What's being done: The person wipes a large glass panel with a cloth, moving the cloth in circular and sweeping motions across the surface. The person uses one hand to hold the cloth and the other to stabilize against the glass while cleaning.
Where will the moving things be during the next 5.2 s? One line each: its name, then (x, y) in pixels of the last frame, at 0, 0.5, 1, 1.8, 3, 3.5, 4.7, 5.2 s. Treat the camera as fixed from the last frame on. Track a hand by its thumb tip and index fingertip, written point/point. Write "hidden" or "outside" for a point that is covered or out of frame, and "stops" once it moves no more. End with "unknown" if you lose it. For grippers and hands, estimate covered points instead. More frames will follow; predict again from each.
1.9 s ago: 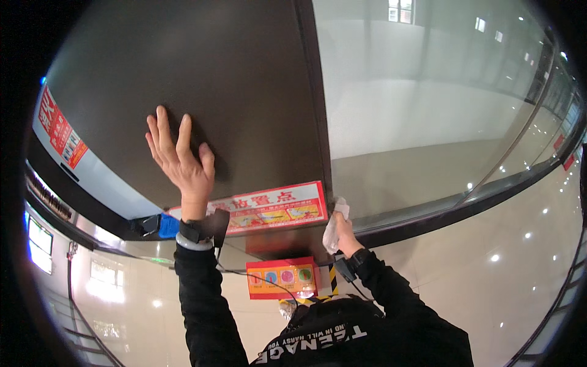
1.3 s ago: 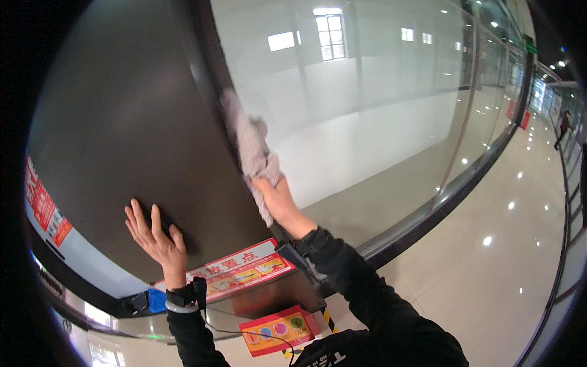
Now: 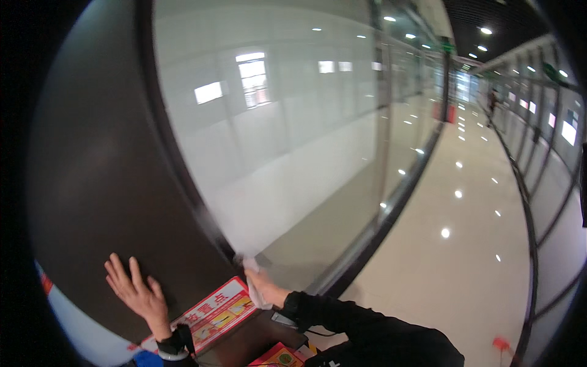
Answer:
pale pink cleaning cloth: (255, 283) (214, 233) (301, 56) (315, 32) (242, 78) (309, 35) (387, 43) (341, 81)
left hand: (141, 276)/(129, 256) (180, 259)/(163, 240) (232, 208)/(210, 196) (233, 217)/(211, 201) (229, 221)/(208, 202) (267, 185)/(258, 169) (330, 152)/(324, 142) (328, 149)/(324, 137)
right hand: (245, 267)/(243, 268) (217, 246)/(214, 235) (281, 67)/(298, 53) (289, 24)/(305, 21) (263, 85)/(258, 70) (294, 59)/(302, 43) (378, 42)/(387, 42) (351, 86)/(350, 79)

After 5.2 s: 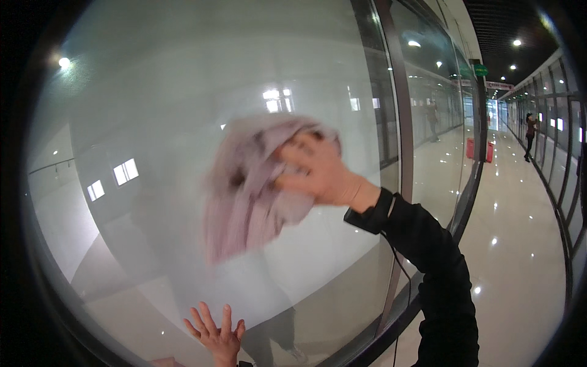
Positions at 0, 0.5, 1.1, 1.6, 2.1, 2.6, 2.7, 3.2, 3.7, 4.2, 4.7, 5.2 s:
pale pink cleaning cloth: (261, 179) (388, 132) (404, 156) (352, 205) (306, 268) (347, 170) (275, 213) (249, 159) (143, 221) (120, 344) (114, 352) (73, 292)
left hand: (240, 319)/(225, 304) (241, 317)/(227, 302) (243, 317)/(229, 301) (243, 317)/(228, 301) (244, 315)/(228, 299) (252, 316)/(239, 302) (253, 316)/(240, 304) (257, 312)/(243, 298) (205, 357)/(196, 342) outside outside outside
right hand: (297, 183)/(279, 173) (354, 153)/(377, 138) (379, 159)/(404, 153) (355, 228)/(364, 214) (313, 286)/(313, 275) (319, 202)/(340, 180) (280, 252)/(278, 240) (234, 212)/(238, 177) (156, 256)/(142, 228) (135, 348)/(120, 348) outside/(124, 366) (94, 327)/(83, 319)

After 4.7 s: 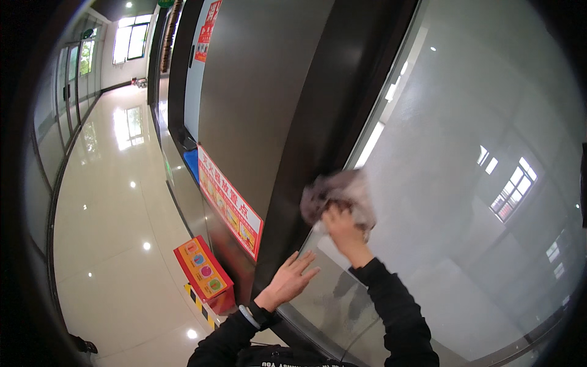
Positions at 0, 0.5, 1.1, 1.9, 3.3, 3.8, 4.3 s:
pale pink cleaning cloth: (339, 199) (416, 148) (513, 247) (506, 318) outside (480, 366) (484, 333)
left hand: (305, 279)/(318, 268) (304, 273)/(319, 265) (334, 247)/(349, 238) (412, 273)/(432, 269) (454, 320)/(469, 311) (453, 324)/(467, 315) (458, 326)/(473, 319)
right hand: (335, 225)/(330, 215) (386, 182)/(392, 167) (478, 246)/(500, 251) (486, 310)/(501, 314) (483, 359)/(481, 364) (482, 363)/(488, 366) (471, 350)/(482, 341)

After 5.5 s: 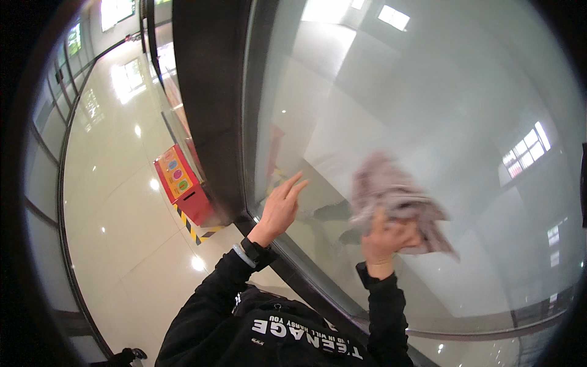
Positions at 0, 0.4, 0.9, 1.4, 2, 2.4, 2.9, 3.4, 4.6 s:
pale pink cleaning cloth: (399, 204) (326, 155) (274, 137) (264, 169) (262, 174) (312, 145) (360, 225) (398, 251) (469, 324)
left hand: (294, 200)/(307, 183) (229, 177)/(233, 164) (199, 165)/(202, 154) (199, 172)/(202, 162) (213, 157)/(223, 149) (235, 141)/(244, 130) (266, 147)/(278, 137) (340, 194)/(356, 186) (395, 246)/(416, 236)
right hand: (376, 220)/(385, 209) (327, 188)/(324, 165) (266, 150)/(264, 136) (262, 179)/(258, 172) (253, 181)/(252, 173) (302, 164)/(302, 153) (355, 235)/(375, 237) (381, 247)/(404, 255) (455, 311)/(467, 326)

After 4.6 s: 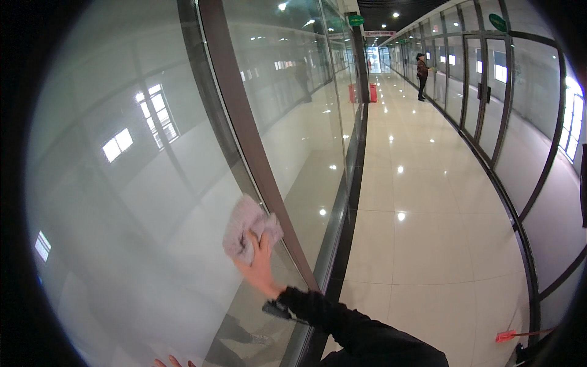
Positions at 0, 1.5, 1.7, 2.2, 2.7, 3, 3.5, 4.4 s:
pale pink cleaning cloth: (250, 229) (218, 87) (126, 123) (203, 53) (176, 86) (260, 203) (247, 165) (223, 326)
left hand: (190, 358)/(169, 353) (195, 358)/(176, 351) (194, 358)/(176, 351) (196, 359)/(178, 352) (195, 360)/(177, 353) (194, 359)/(177, 352) (181, 348)/(163, 341) (178, 351)/(156, 340)
right hand: (238, 257)/(252, 233) (185, 102)/(216, 83) (124, 171)/(119, 127) (177, 76)/(210, 56) (167, 134)/(178, 94) (246, 205)/(258, 194) (241, 191)/(253, 176) (232, 334)/(225, 328)

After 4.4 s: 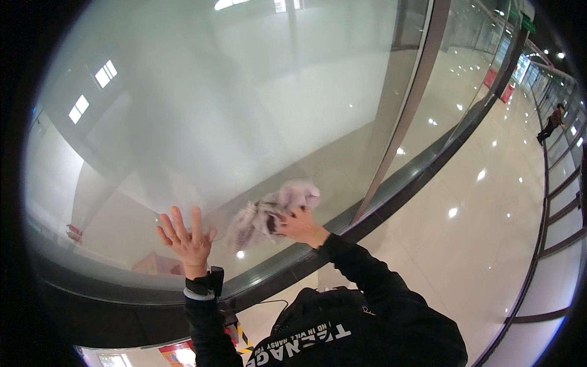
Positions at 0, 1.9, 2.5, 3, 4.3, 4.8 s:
left hand: (213, 225)/(195, 206) (205, 326)/(202, 315) outside outside outside outside
right hand: (275, 225)/(273, 217) (253, 219)/(264, 200) (250, 226)/(263, 207) (247, 228)/(260, 207) (249, 227)/(268, 201) (248, 227)/(262, 206)

